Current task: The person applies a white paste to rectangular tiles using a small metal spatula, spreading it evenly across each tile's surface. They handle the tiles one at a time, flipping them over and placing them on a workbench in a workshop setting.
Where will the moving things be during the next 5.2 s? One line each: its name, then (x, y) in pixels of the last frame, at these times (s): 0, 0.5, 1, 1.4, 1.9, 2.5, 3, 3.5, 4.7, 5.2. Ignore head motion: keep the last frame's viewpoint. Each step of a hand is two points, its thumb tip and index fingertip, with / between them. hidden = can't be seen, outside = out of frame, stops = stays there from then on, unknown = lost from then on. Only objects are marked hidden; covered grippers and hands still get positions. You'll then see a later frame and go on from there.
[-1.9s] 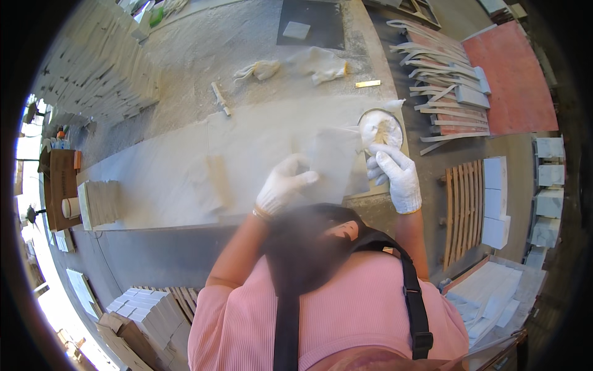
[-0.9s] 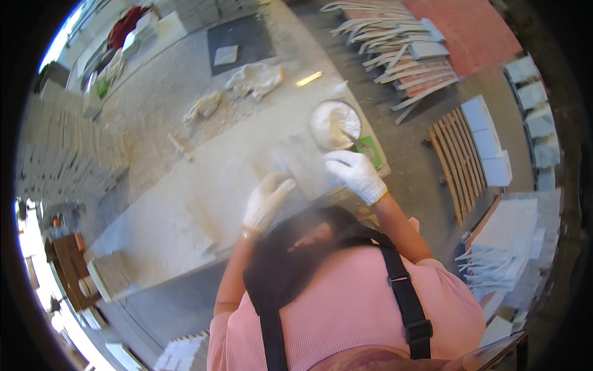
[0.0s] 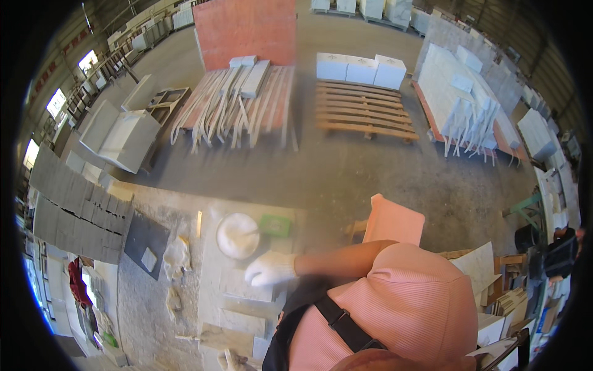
small metal spatula: (254, 232) (254, 232) (254, 232) (254, 232) (254, 232) (258, 226) (260, 223) (260, 229) (244, 263) (251, 267)
left hand: (221, 348)/(225, 349) (244, 370)/outside (253, 355)/(226, 366) (249, 359)/(226, 367) (242, 353)/(218, 360) (268, 303)/(234, 299) (281, 296)/(239, 290) (282, 295)/(247, 290) (283, 291)/(233, 291) (283, 291)/(238, 287)
right hand: (255, 284)/(250, 281) (260, 282)/(253, 279) (264, 268)/(256, 265) (266, 261)/(260, 256) (260, 229)/(257, 219) (264, 224)/(260, 221) (268, 218)/(263, 215) (265, 223)/(262, 222) (256, 260)/(243, 257) (265, 268)/(251, 266)

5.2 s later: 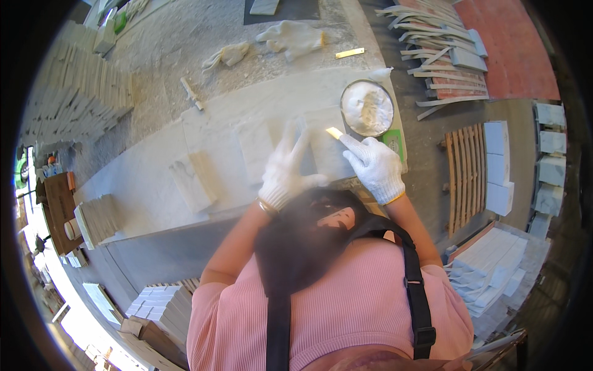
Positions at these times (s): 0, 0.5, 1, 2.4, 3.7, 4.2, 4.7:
small metal spatula: (341, 137) (341, 138) (339, 132) (345, 140) (339, 130) (332, 125) (370, 118)
right hand: (347, 155)/(345, 137) (350, 155)/(346, 138) (349, 152)/(346, 133) (359, 153)/(350, 138) (359, 144)/(347, 133) (350, 139)/(339, 128) (377, 132)/(376, 118)

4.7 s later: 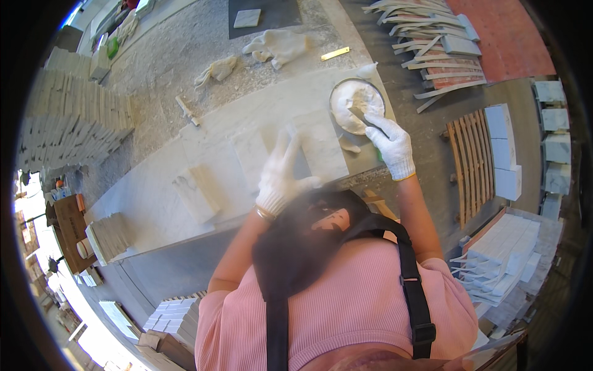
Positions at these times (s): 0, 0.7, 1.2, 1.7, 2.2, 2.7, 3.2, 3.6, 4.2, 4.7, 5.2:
small metal spatula: (360, 116) (375, 131) (375, 131) (375, 131) (375, 131) (375, 131) (375, 131) (375, 131) hidden hidden hidden
small white squeeze bottle: (367, 70) (367, 70) (382, 79) (359, 140) (321, 131) hidden hidden hidden hidden hidden hidden
spare white knit glove with yellow cuff: (279, 47) (279, 47) (279, 47) (279, 47) (279, 47) (279, 47) (289, 37) (381, 64) (455, 170) (438, 188) (429, 223)
left hand: (314, 182)/(295, 132) (313, 183)/(291, 134) (319, 185)/(294, 132) (317, 182)/(297, 129) (332, 144)/(319, 122) (271, 156)/(264, 144) (296, 142)/(287, 127) (376, 125)/(367, 109) (435, 185)/(426, 165) (427, 185)/(428, 167) (424, 208)/(423, 194)
right hand: (370, 129)/(367, 115) (379, 89)/(388, 76) (375, 84)/(375, 71) (353, 151)/(352, 129) (319, 146)/(318, 106) (291, 30)/(295, 24) (290, 32)/(290, 31) (395, 52)/(382, 49) (477, 179)/(464, 172) (449, 198)/(450, 182) (449, 222)/(444, 213)

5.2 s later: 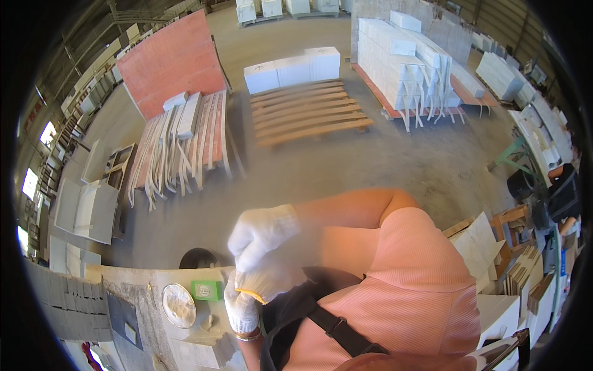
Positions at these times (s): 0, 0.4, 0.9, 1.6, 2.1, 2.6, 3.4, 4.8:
spare white knit glove with yellow cuff: (269, 276) (270, 258) (258, 262) (259, 264) (257, 269) (256, 268) (250, 261) (263, 261)
left hand: (249, 283)/(248, 267) (248, 275)/(238, 258) (245, 271)/(230, 259) (247, 277)/(233, 264) (245, 273)/(248, 263) (252, 272)/(247, 260) (251, 274)/(230, 262) (268, 271)/(249, 258)
right hand: (246, 272)/(246, 267) (243, 251)/(246, 249) (236, 249)/(245, 243) (233, 253)/(237, 254) (235, 256)/(238, 256) (233, 254)/(237, 255) (230, 256)/(228, 255) (236, 255)/(240, 254)

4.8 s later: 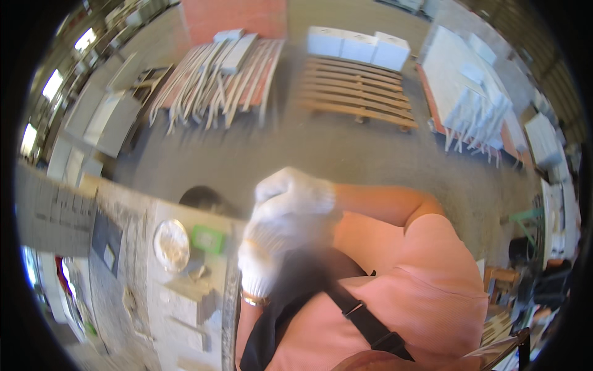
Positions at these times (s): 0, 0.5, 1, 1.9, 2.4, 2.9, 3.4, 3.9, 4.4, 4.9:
small white squeeze bottle: hidden (265, 224) (265, 236) (259, 226) (245, 229) (244, 233) (234, 266) (219, 243) (221, 256) (227, 260)
spare white knit glove with yellow cuff: (287, 231) (288, 192) (288, 212) (286, 221) (297, 226) (267, 189) (119, 208) (132, 247) stops
left hand: (284, 240)/(267, 219) (276, 231)/(263, 212) (273, 225)/(261, 220) (272, 225)/(257, 217) (266, 224)/(257, 224) (258, 229)/(247, 222) (244, 261)/(228, 250) (221, 242)/(218, 240) (234, 258)/(211, 246) (242, 268)/(229, 258)
right hand: (264, 217)/(266, 217) (302, 185)/(295, 182) (300, 207)/(286, 201) (284, 191)/(273, 199) (303, 210)/(288, 207) (275, 173)/(265, 167) (138, 213)/(123, 203) (214, 258)/(193, 240) (231, 265)/(213, 259) (231, 271)/(215, 262)

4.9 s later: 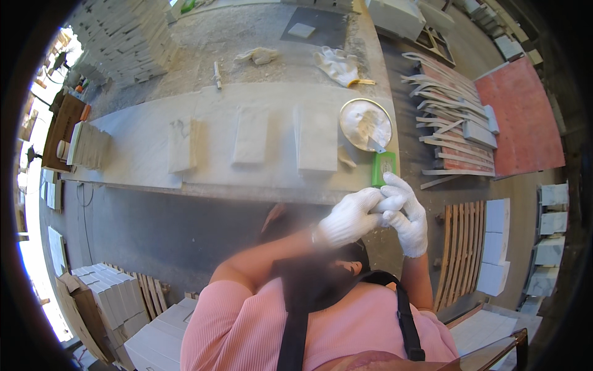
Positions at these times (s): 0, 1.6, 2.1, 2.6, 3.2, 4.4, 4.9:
small white squeeze bottle: (391, 203) (354, 133) (354, 131) (354, 131) (355, 130) (354, 128) (367, 118)
left hand: (385, 220)/(386, 201) (316, 186)/(316, 169) (315, 186)/(317, 169) (316, 185)/(318, 167) (314, 182)/(315, 166) (315, 186)/(317, 168) (312, 186)/(313, 165)
right hand: (385, 211)/(386, 190) (352, 142)/(353, 128) (352, 140)/(351, 127) (353, 139)/(350, 127) (354, 139)/(354, 126) (353, 140)/(355, 122) (362, 129)/(362, 114)

